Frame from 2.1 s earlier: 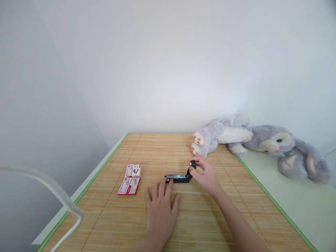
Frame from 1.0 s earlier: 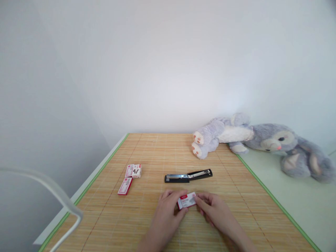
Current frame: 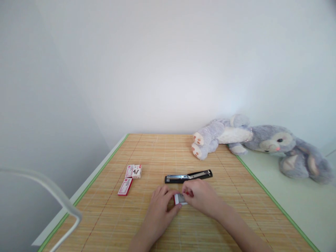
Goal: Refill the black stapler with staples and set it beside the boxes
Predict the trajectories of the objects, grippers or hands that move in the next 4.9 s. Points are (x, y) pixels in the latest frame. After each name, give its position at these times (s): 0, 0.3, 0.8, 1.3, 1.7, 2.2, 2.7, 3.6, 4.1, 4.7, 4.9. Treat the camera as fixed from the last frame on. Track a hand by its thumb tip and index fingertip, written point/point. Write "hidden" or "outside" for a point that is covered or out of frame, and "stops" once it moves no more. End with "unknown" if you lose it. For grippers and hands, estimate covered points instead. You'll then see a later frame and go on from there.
black stapler: (188, 176) (188, 176) (188, 176) (190, 181) (190, 181) (190, 182) (183, 185) (188, 186) (187, 185) (182, 186) (191, 179)
red and white staple box: (181, 199) (188, 197) (189, 198) (187, 200) stops
left hand: (180, 206)/(181, 196) (179, 206)/(181, 196) (183, 201)/(183, 193) (175, 191)/(175, 183) (175, 191)/(175, 184) (175, 191)/(175, 184) (176, 194)/(176, 186) (176, 194)/(176, 187) (176, 194)/(176, 187) (174, 193)/(174, 186) (172, 197)/(185, 189)
right hand: (188, 194)/(187, 196) (200, 195)/(198, 194) (192, 203)/(189, 198) (180, 183)/(179, 185) (179, 187)/(178, 185) (187, 192)/(187, 192) (190, 187)/(189, 181) (199, 184)/(196, 179) (198, 182)/(194, 176) (187, 189)/(185, 183) (192, 184)/(195, 183)

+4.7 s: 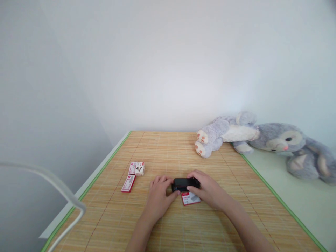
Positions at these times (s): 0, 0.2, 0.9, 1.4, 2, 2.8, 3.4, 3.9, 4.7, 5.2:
black stapler: (186, 184) (194, 177) (185, 180) (184, 181) (184, 181) (184, 181) (184, 181) (184, 181) (184, 181) (200, 178)
red and white staple box: (191, 198) (191, 198) (177, 187) (179, 189) (179, 189) (179, 189) (179, 189) (179, 189) (179, 189) hidden
red and white staple box: (129, 183) (129, 183) (129, 183) (128, 183) (169, 186) (180, 189) (180, 189) (180, 189) (180, 189) hidden
red and white staple box: (132, 168) (132, 168) (132, 168) (132, 168) (132, 168) (133, 170) (176, 184) (177, 185) (177, 185) (192, 180)
small white printed box: (140, 168) (140, 168) (140, 168) (140, 168) (140, 168) (140, 168) (140, 168) (140, 169) (176, 170) (189, 169)
left hand: (177, 191)/(177, 184) (175, 195)/(188, 188) (177, 198)/(181, 175) (132, 184)/(128, 176) (169, 198)/(169, 179) (134, 174)/(136, 162) (174, 193)/(183, 175) (138, 164)/(135, 163) (169, 168)/(170, 167) (197, 184)/(187, 169)
right hand: (190, 187)/(188, 181) (196, 182)/(199, 181) (185, 184)/(185, 184) (186, 185)/(186, 184) (186, 186)/(185, 185) (185, 186)/(185, 186) (185, 187)/(184, 185) (191, 185)/(195, 173) (183, 200)/(188, 174) (200, 201)/(198, 176)

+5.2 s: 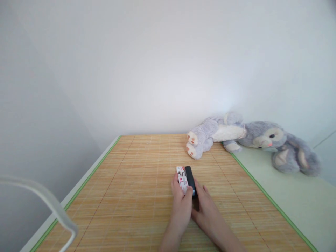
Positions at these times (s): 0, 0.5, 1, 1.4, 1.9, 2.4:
black stapler: (191, 181) (224, 174) (226, 175) stops
red and white staple box: (183, 183) (219, 179) (222, 183) stops
small white printed box: (181, 172) (212, 168) stops
left hand: (188, 187)/(178, 173) (226, 190)/(214, 167) (218, 192)/(215, 173) (220, 191)/(217, 174) (220, 190)/(217, 175) (173, 191)/(172, 176)
right hand: (192, 205)/(189, 179) (225, 195)/(222, 174) unknown

